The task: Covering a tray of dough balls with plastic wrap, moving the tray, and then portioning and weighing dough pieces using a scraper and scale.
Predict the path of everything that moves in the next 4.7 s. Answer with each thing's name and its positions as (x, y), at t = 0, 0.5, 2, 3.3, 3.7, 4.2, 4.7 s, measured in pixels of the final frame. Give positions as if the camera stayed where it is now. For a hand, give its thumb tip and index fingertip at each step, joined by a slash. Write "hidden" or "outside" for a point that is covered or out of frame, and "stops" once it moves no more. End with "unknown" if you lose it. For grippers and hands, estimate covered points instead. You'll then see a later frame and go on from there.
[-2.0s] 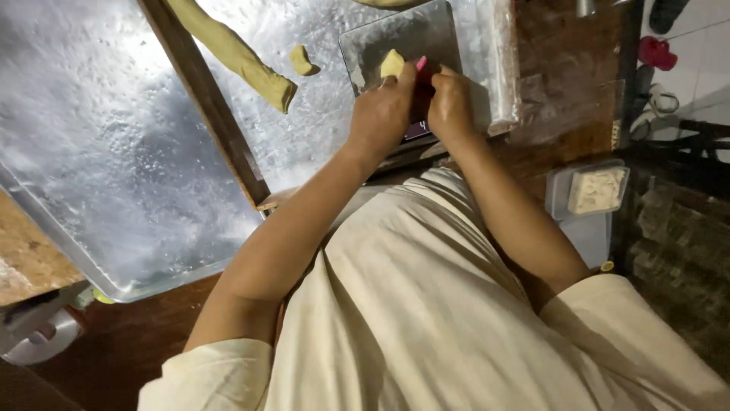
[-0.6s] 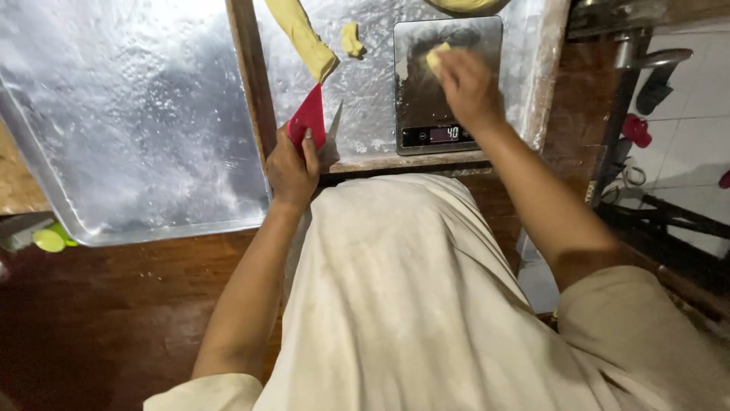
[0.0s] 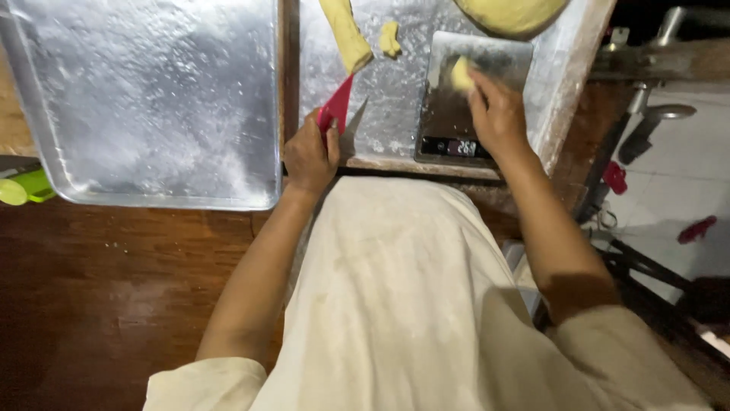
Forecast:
pink dough scraper: (336, 106) (339, 99) (342, 100) hidden hidden (316, 32) (363, 21)
small dough piece: (462, 74) (454, 67) (490, 71) outside outside stops
left hand: (330, 123)/(324, 106) (331, 121)/(326, 104) (332, 122)/(328, 105) (339, 145)/(328, 165) (323, 138)/(321, 139) (304, 56)/(310, 47) (349, 31)/(358, 14)
right hand: (471, 87)/(469, 67) (467, 58)/(461, 48) (507, 60)/(507, 47) outside outside (374, 48)/(378, 25) (368, 83)/(362, 51)

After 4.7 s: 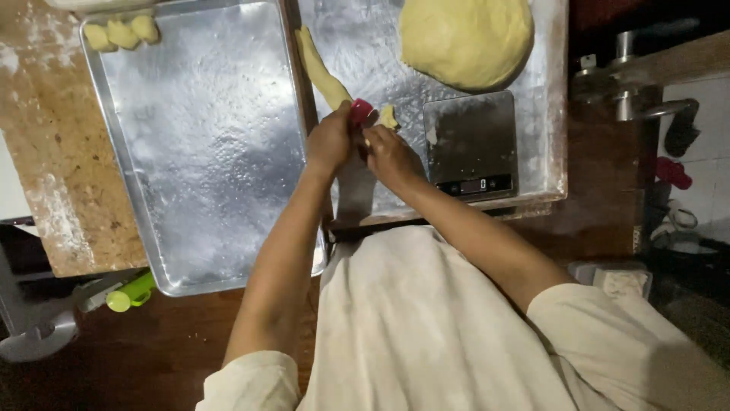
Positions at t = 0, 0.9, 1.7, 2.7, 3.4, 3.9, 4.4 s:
pink dough scraper: (359, 113) (437, 129) (492, 138) (351, 172) (496, 125) (365, 175) (369, 175)
left hand: (350, 123)/(355, 109) (428, 142)/(430, 131) (477, 141)/(485, 134) (350, 187)/(344, 181) (478, 136)/(486, 119) (362, 187)/(356, 186) (365, 192)/(360, 184)
right hand: (375, 153)/(364, 132) (535, 119)/(538, 102) (478, 158)/(482, 164) (466, 100)/(460, 94) (492, 148)/(492, 154) (388, 110)/(393, 111) (442, 143)/(446, 129)

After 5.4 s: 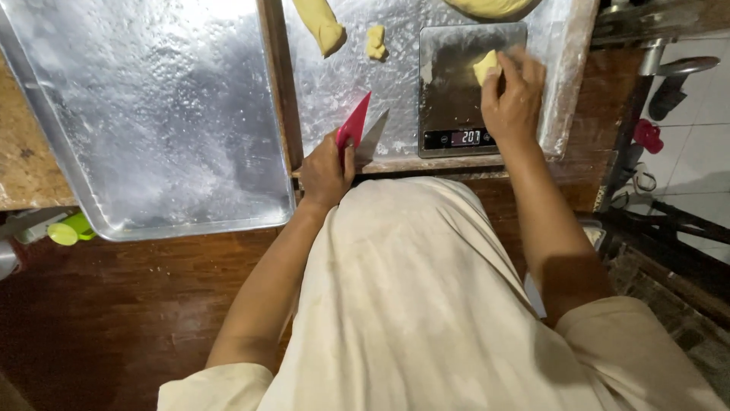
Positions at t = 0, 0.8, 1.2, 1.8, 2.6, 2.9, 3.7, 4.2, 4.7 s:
pink dough scraper: (354, 122) (320, 130) (319, 124) (318, 115) (309, 27) (305, 51) (330, 56) (344, 117) (346, 119)
small dough piece: (487, 67) outside outside outside stops
small dough piece: hidden hidden hidden hidden hidden hidden hidden (449, 85) (466, 88)
left hand: (349, 147)/(345, 132) (311, 147)/(307, 153) (322, 164)/(319, 167) (313, 133)/(315, 136) (310, 28)/(308, 23) (306, 72)/(300, 62) (317, 82)/(319, 60) (339, 136)/(335, 133) (343, 139)/(339, 134)
right hand: (493, 72)/(501, 52) outside outside outside (345, 68)/(334, 34) (344, 85)/(341, 44) (344, 91)/(338, 62) (454, 89)/(455, 73) (518, 86)/(518, 73)

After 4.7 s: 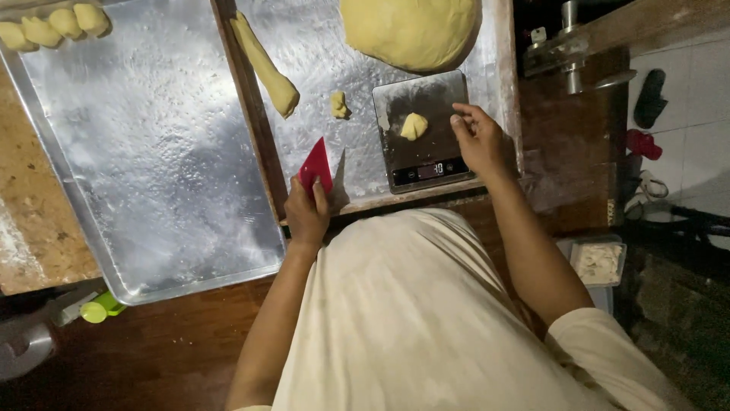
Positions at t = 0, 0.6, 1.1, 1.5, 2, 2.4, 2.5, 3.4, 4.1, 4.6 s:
pink dough scraper: (316, 167) (317, 167) (315, 166) (316, 167) (316, 168) (317, 184) (312, 181) (223, 119) (263, 75) (302, 165)
small dough piece: (414, 127) (413, 128) (406, 132) (402, 136) (370, 124) (134, 32) (122, 25) (122, 13) stops
left hand: (316, 184)/(312, 181) (318, 181)/(314, 182) (317, 181)/(312, 181) (317, 182)/(313, 180) (317, 186)/(313, 184) (317, 198)/(315, 197) (322, 203)/(319, 203) (221, 127)/(231, 127) (266, 94)/(264, 79) (296, 169)/(296, 167)
right hand: (456, 118)/(455, 108) (416, 136)/(419, 114) (408, 133)/(410, 121) (395, 150)/(399, 126) (365, 132)/(365, 110) (116, 43)/(125, 18) (101, 32)/(109, 11) (285, 74)/(283, 54) (292, 116)/(274, 95) (417, 121)/(436, 79)

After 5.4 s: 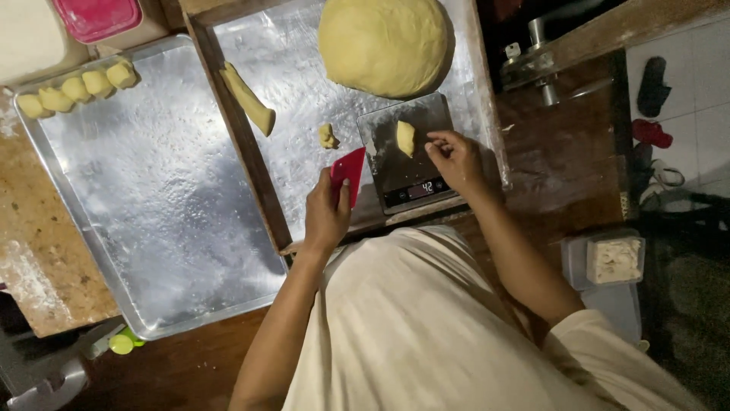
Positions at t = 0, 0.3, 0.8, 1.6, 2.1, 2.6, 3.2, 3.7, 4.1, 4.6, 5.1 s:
pink dough scraper: (348, 174) (398, 156) (406, 146) (303, 208) (306, 207) (306, 207) (306, 213) (311, 216) (300, 228) (266, 224) (262, 219)
small dough piece: (405, 138) (405, 138) (405, 138) (396, 142) (402, 158) (383, 156) (162, 78) (147, 77) (152, 71) stops
left hand: (349, 182)/(348, 177) (388, 184)/(392, 162) (395, 168)/(396, 152) (304, 224)/(300, 213) (309, 222)/(305, 216) (308, 225)/(304, 219) (301, 233)/(303, 224) (303, 228)/(303, 235) (297, 236)/(303, 226) (251, 227)/(260, 215) (256, 226)/(254, 211)
right hand: (427, 149)/(427, 138) (419, 165)/(419, 153) (413, 169)/(423, 174) (373, 148)/(374, 130) (394, 177)/(390, 152) (374, 165)/(370, 148) (138, 99)/(118, 70) (120, 115)/(88, 69) (80, 155)/(31, 127) (231, 135)/(233, 100) (244, 138)/(244, 117)

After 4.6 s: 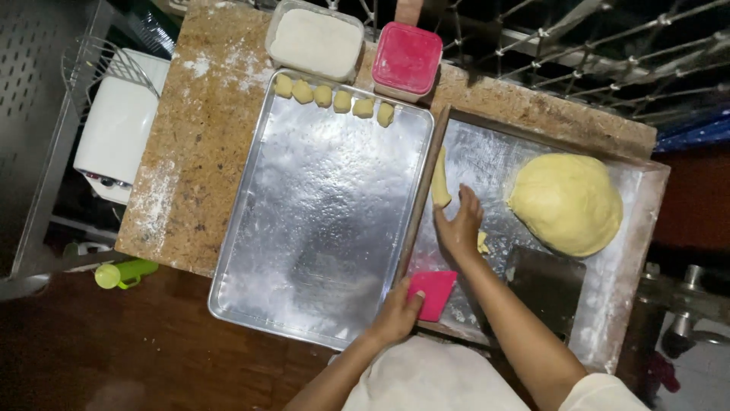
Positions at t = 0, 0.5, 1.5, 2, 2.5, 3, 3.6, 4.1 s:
pink dough scraper: (431, 293) (437, 290) (493, 279) (485, 285) (475, 298) (467, 286) (478, 270) (485, 279)
long dough strip: (440, 179) (436, 179) (462, 258) stops
small dough piece: hidden hidden (468, 290) (553, 292) stops
left hand: (422, 290)/(423, 281) (435, 294)/(431, 278) (476, 286)/(481, 277) (470, 297)/(471, 287) (470, 307)/(462, 303) (464, 298)/(459, 291) (463, 287)/(467, 276) (466, 291)/(474, 286)
right hand: (438, 205)/(458, 183) (440, 211)/(448, 195) (487, 314)/(486, 289) (577, 305)/(614, 284) (573, 295)/(585, 280) (467, 283)/(467, 271) (548, 296)/(547, 294) (603, 298)/(611, 291)

